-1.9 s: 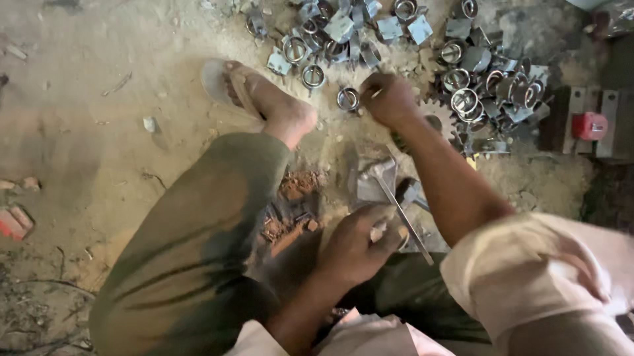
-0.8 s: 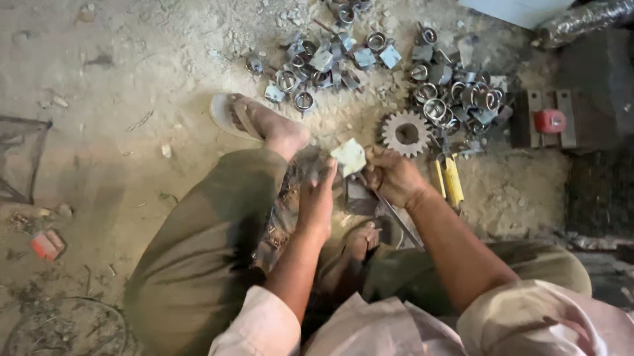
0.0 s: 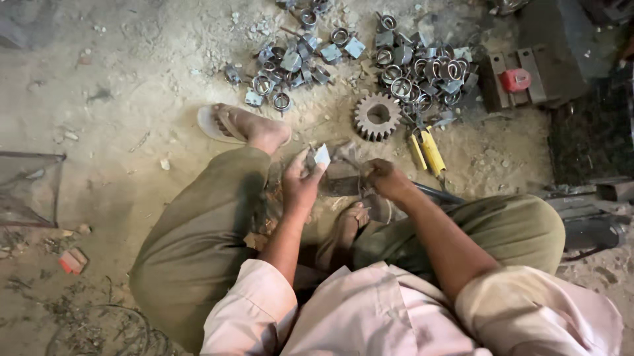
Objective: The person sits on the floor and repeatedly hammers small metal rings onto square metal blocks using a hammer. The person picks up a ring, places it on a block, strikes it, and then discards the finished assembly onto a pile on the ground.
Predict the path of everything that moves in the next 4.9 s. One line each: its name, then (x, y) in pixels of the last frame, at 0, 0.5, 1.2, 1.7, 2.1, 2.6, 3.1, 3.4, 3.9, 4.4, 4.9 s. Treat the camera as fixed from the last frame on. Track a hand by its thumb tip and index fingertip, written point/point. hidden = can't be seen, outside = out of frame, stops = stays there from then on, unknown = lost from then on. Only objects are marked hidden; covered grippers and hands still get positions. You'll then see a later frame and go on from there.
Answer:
slim metal chipping hammer: (359, 170) (390, 161) (354, 167) (357, 161) (358, 159) (373, 158) (370, 153) (365, 157) (372, 155) (376, 152) (368, 156)
metal ring and square plate assembly: (320, 157) (335, 148) (335, 154) (333, 152) (330, 150) (335, 150) (337, 151) (335, 152) stops
left hand: (322, 163)/(312, 146) (336, 165)/(340, 148) (337, 164)/(331, 142) (337, 161)/(329, 139) (336, 163)/(324, 140) (339, 162)/(329, 141) (342, 162)/(332, 139) (337, 163)/(328, 144) stops
right hand: (369, 176)/(367, 166) (393, 174)/(390, 173) (365, 178)/(366, 154) (368, 173)/(368, 149) (365, 172)/(364, 150) (381, 175)/(382, 150) (375, 172)/(379, 148) (372, 176)/(371, 149) (374, 170)/(376, 149) (379, 168)/(378, 145) (367, 176)/(368, 150)

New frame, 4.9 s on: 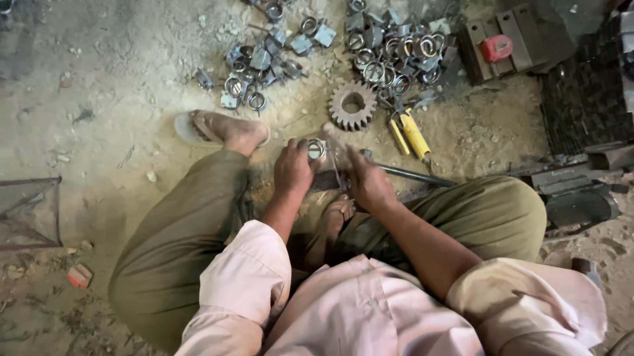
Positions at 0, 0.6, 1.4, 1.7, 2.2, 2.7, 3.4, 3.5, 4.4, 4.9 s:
slim metal chipping hammer: (344, 152) (341, 154) (336, 160) (335, 166) (327, 156) (327, 156) (327, 156) (327, 156) (327, 156) (326, 163)
metal ring and square plate assembly: (315, 149) (314, 150) (302, 150) (297, 164) (323, 171) (394, 109) (409, 88) stops
metal ring and square plate assembly: (234, 86) (234, 86) (234, 86) (234, 86) (234, 86) (234, 86) (234, 86) (234, 86) (226, 71) (252, 72)
left hand: (322, 160)/(307, 142) (321, 160)/(308, 142) (282, 156)/(301, 158) (267, 169)/(306, 160) (303, 170)/(313, 170) (321, 181)/(319, 170) (306, 140)/(302, 135) (289, 128)/(284, 122) (234, 84)/(231, 78) (266, 87)/(264, 83)
right hand: (350, 172)/(348, 145) (351, 173)/(349, 148) (353, 180)/(340, 159) (347, 184)/(339, 158) (307, 187)/(313, 148) (378, 120)/(401, 79) (321, 146)/(324, 132) (340, 140)/(344, 127) (336, 180)/(342, 151) (348, 186)/(346, 178)

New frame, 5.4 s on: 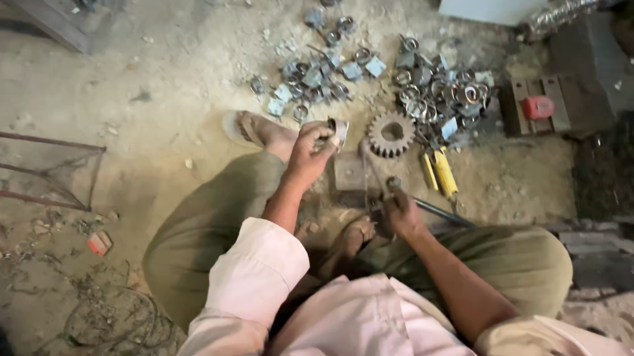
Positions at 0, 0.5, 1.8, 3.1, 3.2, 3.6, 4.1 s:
metal ring and square plate assembly: (337, 132) (344, 163) (343, 166) (349, 164) (346, 163) stops
left hand: (336, 142)/(332, 137) (347, 175)/(336, 147) (347, 174)/(335, 155) (344, 180)/(345, 148) (344, 175)/(341, 150) stops

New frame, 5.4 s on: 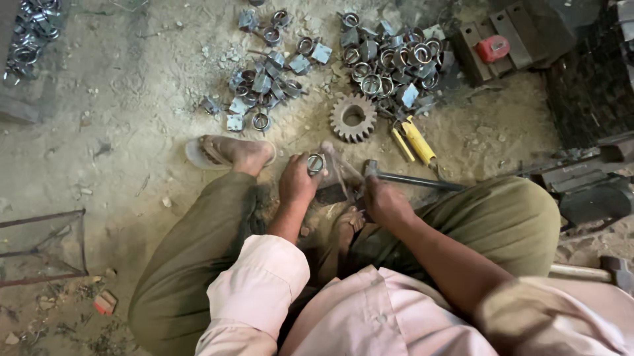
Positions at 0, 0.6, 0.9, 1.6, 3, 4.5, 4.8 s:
slim metal chipping hammer: (349, 171) (346, 178) (344, 180) (350, 190) (347, 190) (336, 186) (343, 188)
metal ring and square plate assembly: (315, 163) (300, 163) (309, 158) (318, 157) (449, 83) stops
metal ring and square plate assembly: (261, 122) (261, 122) (261, 122) (261, 122) (261, 122) (261, 119) (281, 134)
left hand: (324, 173)/(309, 157) (310, 165)/(303, 163) (281, 164)/(298, 157) (277, 164)/(303, 148) (342, 195)/(336, 174) (278, 134)/(267, 128) (273, 133)/(274, 128)
right hand: (363, 190)/(368, 180) (361, 194)/(364, 191) (355, 197)/(363, 211) (360, 214)/(358, 189) (370, 165)/(372, 162) (354, 206)/(361, 202) (359, 208)/(364, 206)

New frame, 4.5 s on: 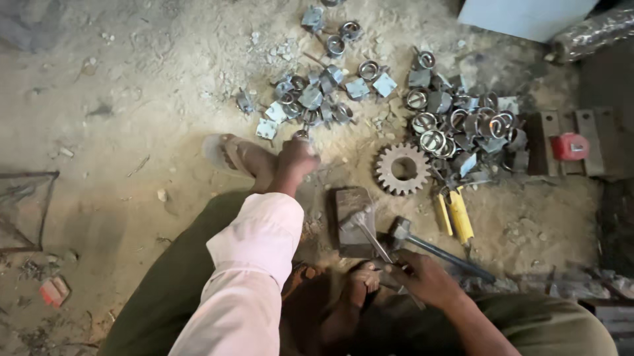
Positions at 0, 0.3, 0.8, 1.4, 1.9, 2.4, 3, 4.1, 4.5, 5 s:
slim metal chipping hammer: (376, 245) (380, 245) (408, 242) (422, 250) (409, 246) (399, 237) (395, 241) (400, 240) (415, 243) (416, 249)
metal ring and square plate assembly: (301, 138) (323, 165) (368, 236) (374, 239) (372, 240) (369, 238) (367, 241) (369, 237) (369, 245) (364, 231)
left hand: (314, 156)/(303, 145) (311, 157)/(313, 150) (362, 219)/(359, 205) (364, 231)/(361, 206) (368, 233)/(356, 206) (367, 233)/(353, 208) (366, 233)/(351, 210) (358, 231)/(353, 206) (371, 237)/(348, 200) (365, 226)/(351, 197)
right hand: (390, 272)/(396, 265) (390, 269)/(395, 266) (412, 262)/(413, 247) (426, 266)/(427, 241) (415, 265)/(416, 239) (407, 265)/(407, 236) (403, 267)/(401, 236) (407, 265)/(406, 239) (416, 262)/(417, 243) (416, 266)/(421, 244)

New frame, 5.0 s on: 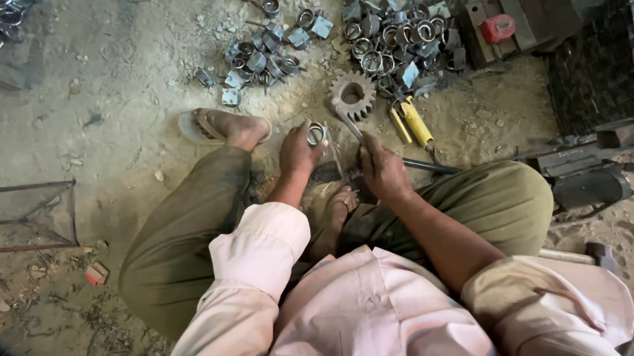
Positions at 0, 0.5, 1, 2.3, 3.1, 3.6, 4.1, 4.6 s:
slim metal chipping hammer: (355, 132) (347, 137) (345, 137) (355, 128) (347, 144) (335, 154) (321, 146) (321, 146)
metal ring and square plate assembly: (315, 134) (316, 137) (312, 136) (316, 136) (316, 139) (296, 134) (331, 186) (434, 89)
left hand: (326, 143)/(308, 120) (325, 144)/(307, 126) (325, 142)/(306, 127) (320, 148)/(310, 122) (320, 149)/(310, 129) (276, 140)/(300, 131) (319, 175)/(331, 173) (332, 166)/(337, 159)
right hand: (364, 153)/(365, 134) (359, 162)/(358, 141) (360, 157)/(357, 139) (367, 154)/(366, 134) (363, 159)/(360, 146) (357, 176)/(344, 150) (341, 178)/(338, 164) (428, 89)/(445, 71)

